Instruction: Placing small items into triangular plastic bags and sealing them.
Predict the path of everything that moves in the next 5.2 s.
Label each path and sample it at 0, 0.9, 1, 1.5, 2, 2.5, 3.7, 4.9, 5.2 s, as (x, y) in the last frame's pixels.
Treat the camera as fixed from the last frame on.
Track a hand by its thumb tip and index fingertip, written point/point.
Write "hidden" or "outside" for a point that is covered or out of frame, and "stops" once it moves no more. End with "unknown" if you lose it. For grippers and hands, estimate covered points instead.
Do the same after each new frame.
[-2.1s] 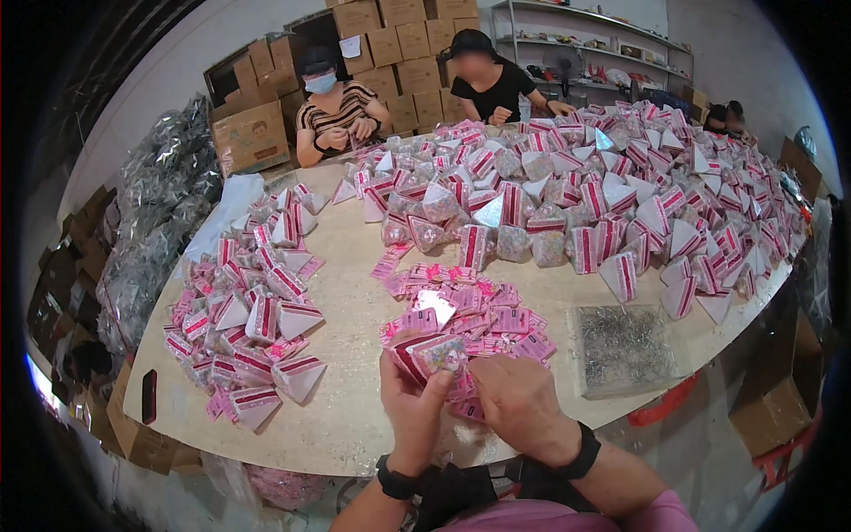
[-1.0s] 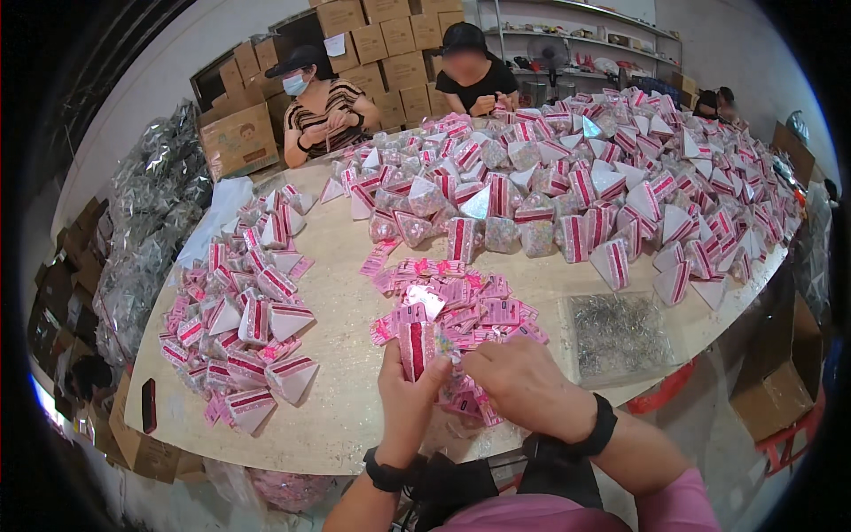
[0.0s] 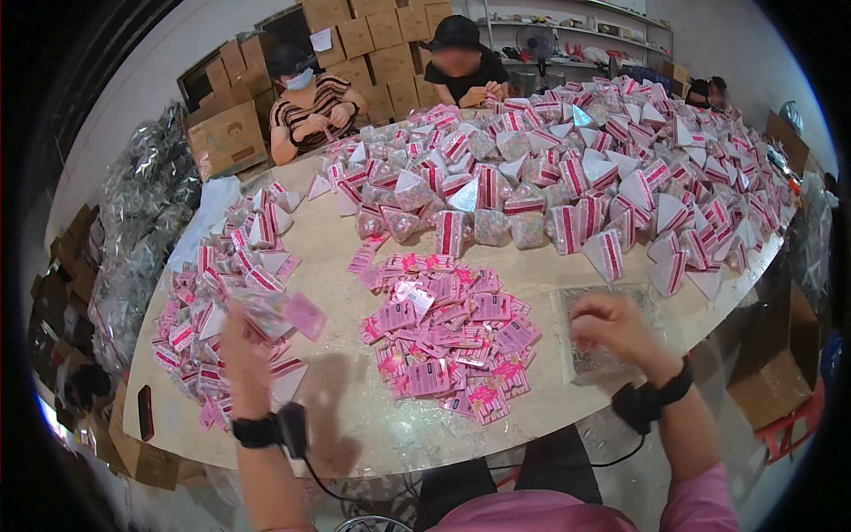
pink paper hang tag: hidden (427, 361) (421, 357) (429, 349) (430, 306) (457, 380) (474, 390) (488, 411) (507, 434)
left hand: (245, 305)/(253, 300) (421, 380)/(408, 357) (416, 370)/(403, 355) (411, 339)/(416, 340) (423, 330)/(433, 318) (428, 384)/(442, 370) (448, 350)/(446, 353) (466, 378)/(461, 371) (485, 414)/(492, 362)
right hand: (578, 328)/(575, 331) (617, 316)/(613, 317) (625, 300)/(620, 307) (623, 311)/(617, 311) (568, 345)/(564, 347) (528, 367)/(526, 368) (500, 366)/(500, 362) (483, 370)/(475, 376) (480, 394)/(479, 406)

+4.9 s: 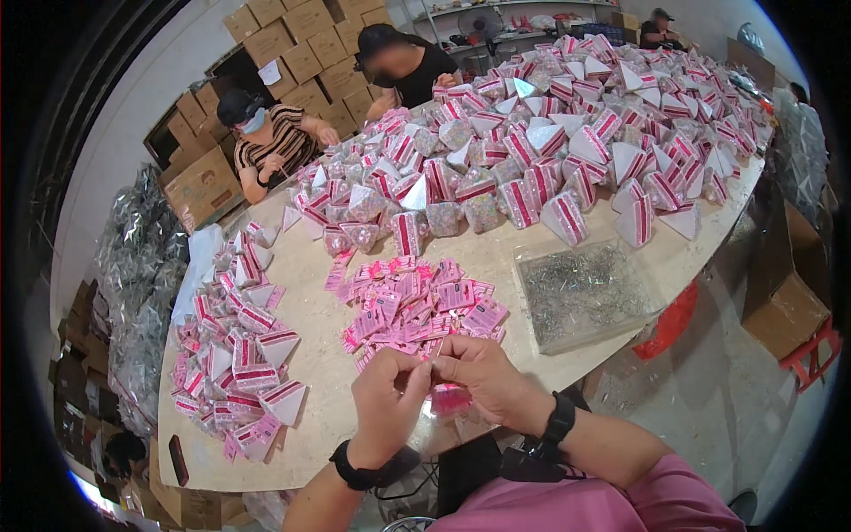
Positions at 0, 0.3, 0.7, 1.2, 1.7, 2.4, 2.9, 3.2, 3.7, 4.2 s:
triangular cake-slice ornament with pink stripe: (408, 234) (408, 234) (408, 234) (408, 234) (408, 234) (408, 234) (407, 223) (392, 212) (368, 335) (369, 369)
pink paper hang tag: (449, 398) (470, 417) (466, 418) (465, 401) (464, 386) (490, 433) (498, 425) (495, 430) hidden hidden
left hand: (422, 370)/(417, 364) (438, 401)/(443, 351) (432, 388)/(424, 391) (422, 374)/(423, 387) outside (395, 290)/(397, 278) (425, 241)/(401, 210) (409, 223)/(381, 202) (391, 356)/(348, 319) (418, 394)/(342, 352)
right hand: (434, 360)/(430, 366) (435, 383)/(439, 394) (438, 385)/(437, 385) (436, 388)/(437, 382) (465, 376)/(458, 378) (492, 372)/(479, 379) (493, 377)/(481, 383) (493, 376)/(480, 384) (471, 379)/(459, 378) (420, 395)/(412, 380)

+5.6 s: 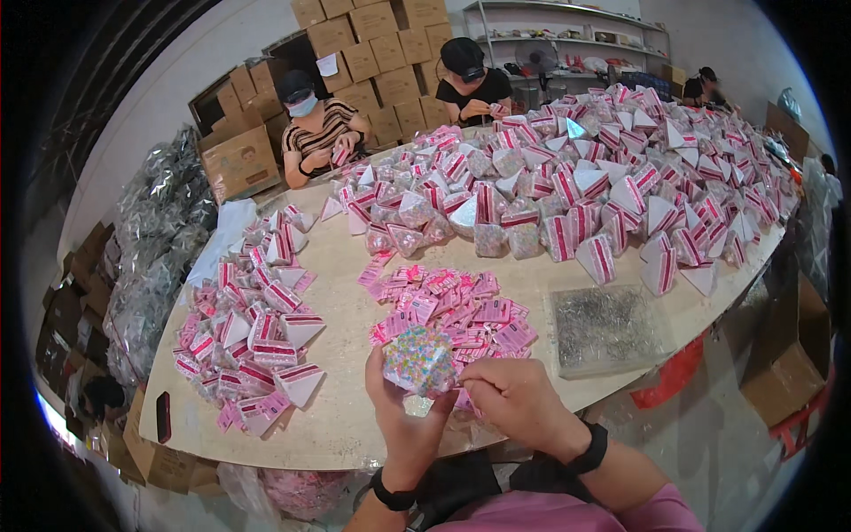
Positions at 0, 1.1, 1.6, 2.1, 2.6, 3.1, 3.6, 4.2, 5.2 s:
triangular cake-slice ornament with pink stripe: (419, 362) (257, 314) hidden hidden hidden hidden hidden hidden hidden
pink paper hang tag: (459, 400) (285, 298) hidden hidden hidden hidden hidden hidden hidden
pink paper hang tag: hidden hidden (451, 374) (439, 341) (440, 339) (433, 342) (432, 342) (438, 346) (465, 347)
left hand: (459, 393)/(378, 348) (285, 338)/(237, 316) (448, 383)/(441, 364) (424, 323)/(420, 330) (426, 319)/(425, 330) (429, 325)/(430, 332) (427, 322)/(431, 328) (428, 313)/(439, 317) (454, 353)/(470, 323)
right hand: (471, 386)/(463, 379) (572, 320)/(571, 324) (596, 342)/(599, 335) (607, 321)/(608, 317) (609, 315)/(609, 312) (604, 315)/(600, 313) (605, 307)/(602, 306) (588, 297)/(580, 297) (479, 324)/(481, 321)

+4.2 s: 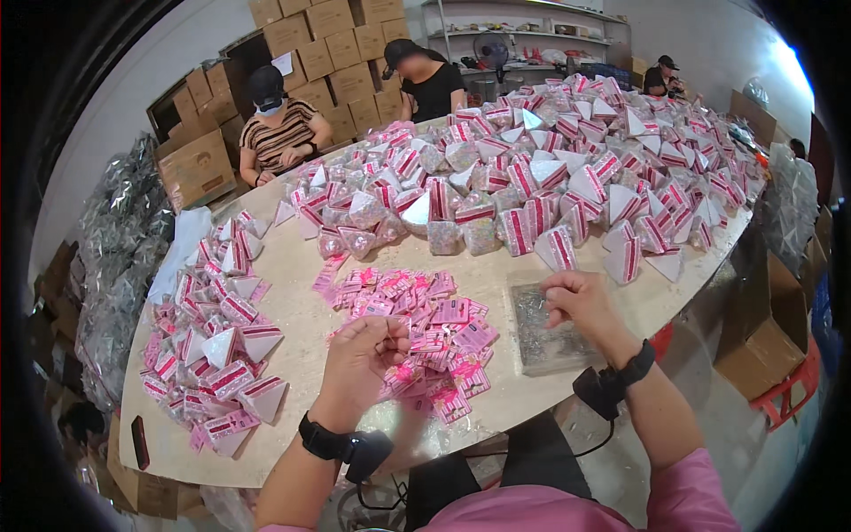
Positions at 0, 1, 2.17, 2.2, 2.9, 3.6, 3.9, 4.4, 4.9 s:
pink paper hang tag: (395, 354) (423, 354) (463, 420) (464, 420) (419, 419) (486, 426) (495, 438) (492, 436) hidden
small bunch of pink paper tags: (326, 278) (326, 278) (326, 278) (326, 278) (326, 278) (326, 278) (334, 287) (365, 289) hidden
left hand: (382, 321)/(394, 323) (412, 361)/(426, 328) (421, 383)/(428, 355) (419, 383)/(423, 358) (414, 385)/(410, 399) (391, 395)/(367, 337) (345, 300)/(330, 275) (367, 299)/(357, 282) (354, 248)/(344, 221)
right hand: (550, 293)/(541, 293) (436, 329)/(437, 325) (422, 368)/(425, 379) (424, 369)/(427, 381) (421, 401)/(422, 391) (488, 370)/(482, 375) (493, 383)/(485, 390) (483, 398)/(475, 405) (486, 400)/(478, 409)

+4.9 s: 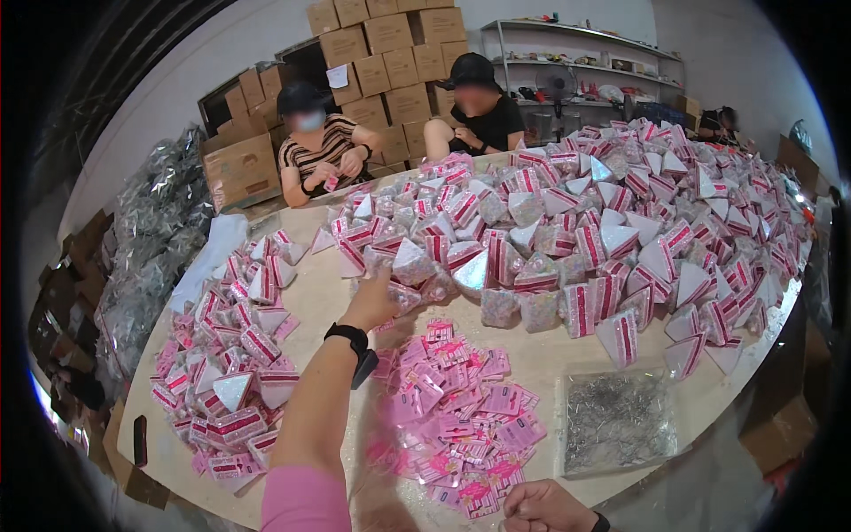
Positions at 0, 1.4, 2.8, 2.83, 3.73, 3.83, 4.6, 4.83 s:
triangular cake-slice ornament with pink stripe: (400, 297) (398, 508) (406, 511) (406, 511) (391, 508) (393, 507) (407, 499) (418, 497)
pink paper hang tag: hidden (429, 517) (439, 518) (439, 518) (439, 515) (440, 515) (447, 513) hidden
left hand: (397, 301)/(389, 268) (408, 504)/(382, 473) (421, 515)/(387, 473) (421, 514)/(387, 471) (424, 515)/(385, 478) (425, 514)/(383, 476) (429, 508)/(396, 472) (441, 510)/(416, 469)
right hand: (518, 506)/(507, 510) (450, 529)/(437, 514) (454, 523)/(452, 514) (454, 523)/(452, 514) (455, 514)/(448, 499) stops

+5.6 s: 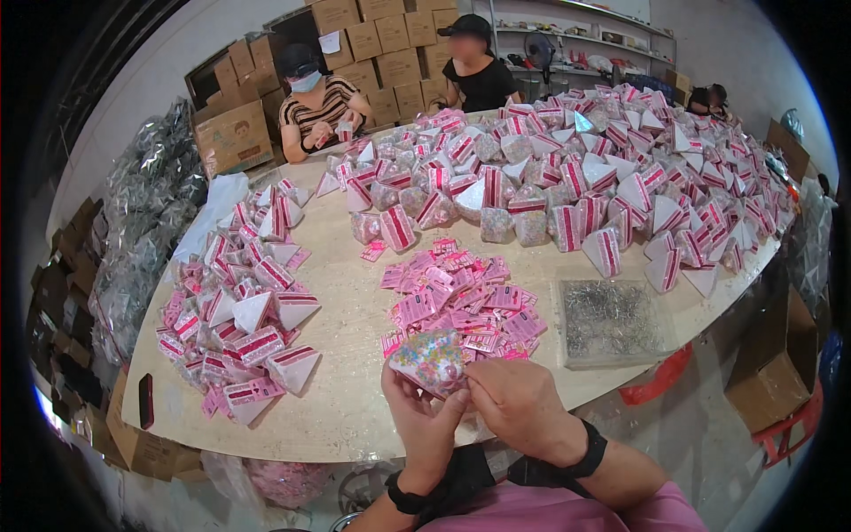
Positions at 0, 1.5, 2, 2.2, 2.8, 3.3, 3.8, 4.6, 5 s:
triangular cake-slice ornament with pink stripe: (428, 362) (436, 364) (251, 279) (206, 280) hidden hidden hidden hidden hidden
pink paper hang tag: hidden hidden (392, 349) (392, 349) (400, 357) (403, 356) (405, 352) (406, 350) (385, 323)
left hand: (469, 391)/(399, 350) (477, 393)/(407, 355) (270, 304)/(266, 293) (213, 279)/(207, 277) (410, 378)/(399, 351) (416, 369)/(410, 345) (415, 359)/(409, 345) (422, 361)/(417, 344) (389, 327)/(385, 313)
right hand: (474, 388)/(471, 377) (473, 374)/(479, 362) (528, 344)/(526, 329) (595, 316)/(591, 312) (608, 324)/(608, 319) (614, 310)/(619, 309) (640, 294)/(632, 284) (639, 299)/(632, 284) (629, 307)/(631, 306)

